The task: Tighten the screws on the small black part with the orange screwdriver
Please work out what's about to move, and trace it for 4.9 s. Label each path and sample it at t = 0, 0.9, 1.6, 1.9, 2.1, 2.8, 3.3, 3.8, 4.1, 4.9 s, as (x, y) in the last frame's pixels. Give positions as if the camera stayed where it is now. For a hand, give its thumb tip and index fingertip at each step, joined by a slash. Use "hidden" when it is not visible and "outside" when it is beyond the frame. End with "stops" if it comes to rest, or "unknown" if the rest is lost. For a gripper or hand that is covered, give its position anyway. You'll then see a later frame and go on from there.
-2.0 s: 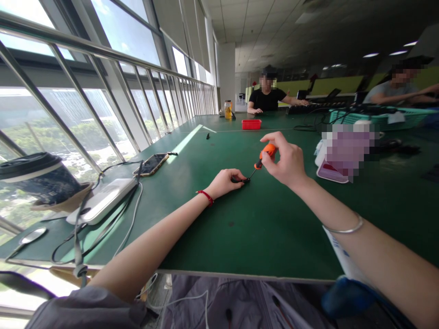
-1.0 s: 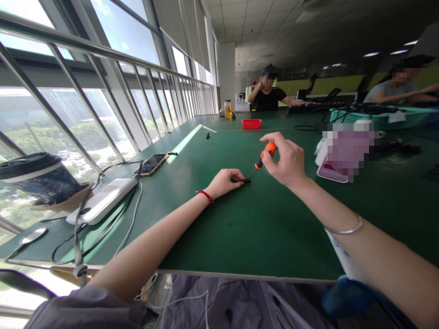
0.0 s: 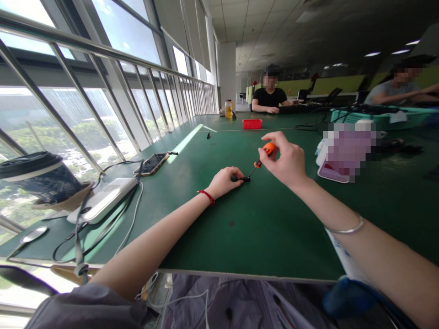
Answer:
right hand: (261, 151)/(262, 144) (259, 149)/(264, 149) (262, 153)/(264, 137) (259, 151)/(264, 143) (260, 152)/(265, 137) (252, 154)/(260, 149) (251, 156)/(263, 139) (257, 155)/(263, 139) stops

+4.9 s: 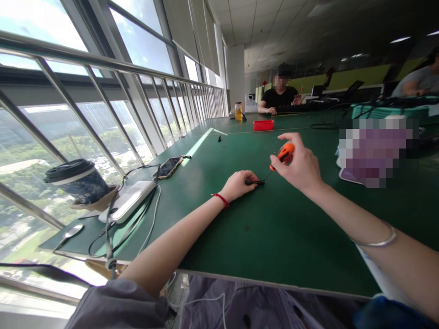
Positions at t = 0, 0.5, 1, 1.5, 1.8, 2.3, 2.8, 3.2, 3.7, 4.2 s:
right hand: (271, 158)/(278, 143) (271, 158)/(276, 137) (270, 157)/(278, 138) (270, 157)/(279, 141) (270, 157)/(275, 148) (270, 156)/(279, 161) (265, 162)/(273, 166) (265, 163)/(272, 154) (265, 160)/(271, 150) (265, 161)/(269, 150)

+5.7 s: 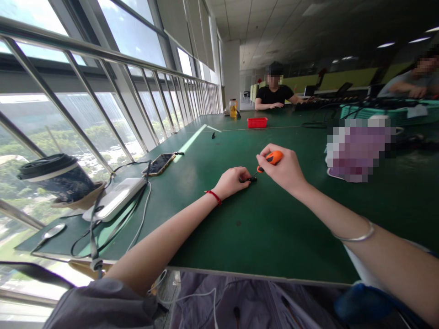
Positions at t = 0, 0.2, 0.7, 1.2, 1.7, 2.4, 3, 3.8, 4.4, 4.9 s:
orange and black screwdriver: (265, 164) (272, 159) (265, 171) (260, 172) (260, 172) (260, 172) (260, 174) (260, 171) (261, 170) (261, 165)
right hand: (258, 157)/(263, 163) (265, 151)/(269, 159) (262, 179)/(259, 175) (257, 177)/(256, 176) (257, 177)/(255, 175) (256, 177)/(255, 175) (256, 179)/(256, 177) (256, 175)/(255, 175) (256, 174)/(255, 174) (258, 172)/(256, 169)

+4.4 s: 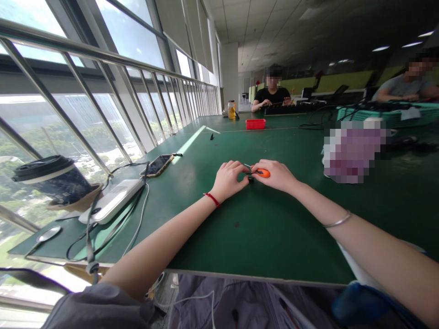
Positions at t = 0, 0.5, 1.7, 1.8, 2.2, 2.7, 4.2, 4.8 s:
orange and black screwdriver: (259, 171) (259, 166) (268, 167) (268, 167) (268, 167) (268, 168) (278, 148) (273, 157)
small black part: (250, 178) (250, 177) hidden hidden hidden (173, 169) (252, 181) (248, 180)
left hand: (246, 177)/(247, 175) (247, 178)/(247, 177) (178, 168)/(177, 167) (177, 168)/(176, 167) (177, 169)/(175, 168) (171, 168)/(170, 167) (252, 182)/(252, 182) (250, 181)/(250, 181)
right hand: (254, 175)/(253, 175) (256, 173)/(254, 170) (266, 172)/(263, 172) (266, 172)/(264, 172) (265, 173)/(264, 172) (265, 173)/(263, 173) (273, 146)/(280, 149) (272, 142)/(278, 145)

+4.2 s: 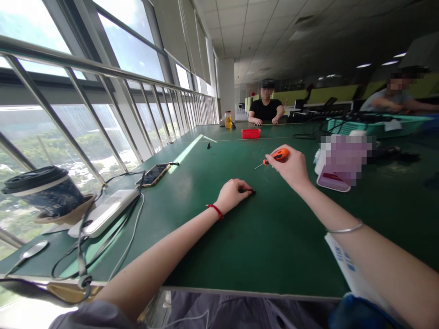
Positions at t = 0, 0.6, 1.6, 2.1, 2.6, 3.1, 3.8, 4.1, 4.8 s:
orange and black screwdriver: (272, 159) (267, 167) (266, 168) (266, 169) (266, 172) (265, 172) (263, 167) (265, 170) (261, 168)
right hand: (267, 157)/(274, 159) (266, 154)/(271, 156) (262, 156)/(271, 159) (261, 157)/(269, 158) (259, 159)/(267, 162) (259, 162)/(263, 158) (258, 163)/(264, 153) (259, 161)/(264, 158) (258, 166)/(263, 154)

